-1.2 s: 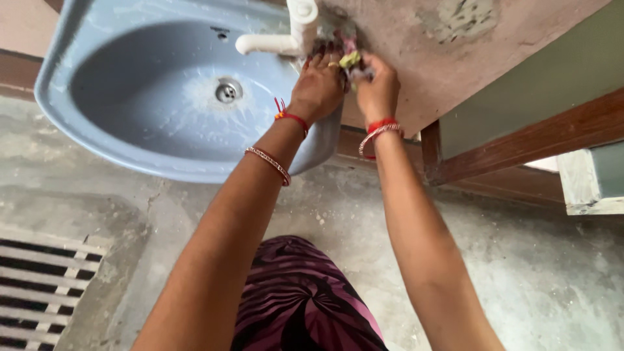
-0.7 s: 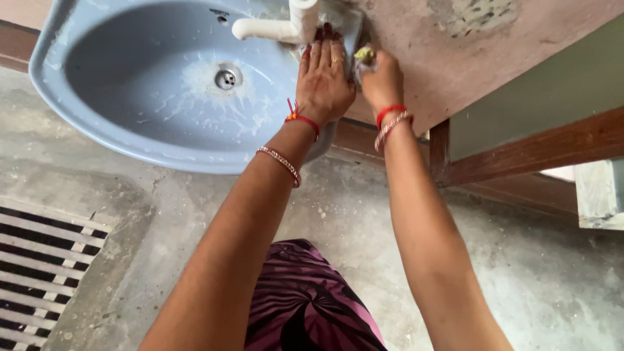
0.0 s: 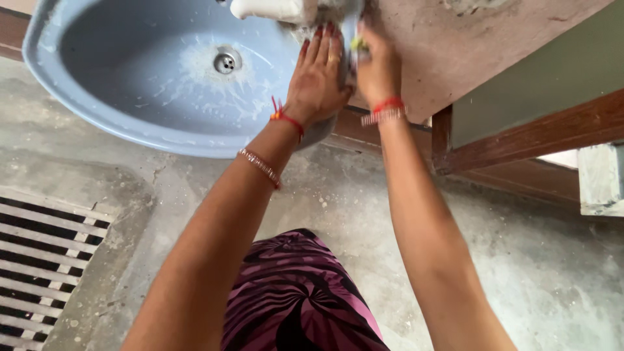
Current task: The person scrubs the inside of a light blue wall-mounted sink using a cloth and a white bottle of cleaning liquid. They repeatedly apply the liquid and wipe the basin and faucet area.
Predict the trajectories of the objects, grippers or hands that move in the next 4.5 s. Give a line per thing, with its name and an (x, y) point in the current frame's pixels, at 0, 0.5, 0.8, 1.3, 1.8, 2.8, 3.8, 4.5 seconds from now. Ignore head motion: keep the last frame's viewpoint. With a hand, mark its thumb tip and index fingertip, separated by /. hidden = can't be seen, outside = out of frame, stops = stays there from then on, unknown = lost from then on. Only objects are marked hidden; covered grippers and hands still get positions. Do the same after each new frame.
pink and yellow cloth: (359, 47) (348, 47) (348, 22) (347, 38) (339, 69) (326, 69) (348, 85) (303, 85)
dark scrub pad: hidden (337, 90) (333, 89) (327, 87) (312, 94) (308, 78) (277, 83) (272, 73)
left hand: (348, 88)/(333, 32) (346, 106)/(330, 45) (346, 117)/(327, 51) (329, 116)/(327, 57) (310, 90)/(305, 91) (304, 83)/(304, 74) (279, 75)/(274, 80) (271, 70)/(266, 72)
right hand: (361, 56)/(357, 25) (355, 70)/(343, 42) (353, 48)/(337, 25) (346, 65)/(333, 50) (332, 85)/(327, 75) (329, 100)/(326, 71) (323, 114)/(333, 75) (283, 104)/(290, 69)

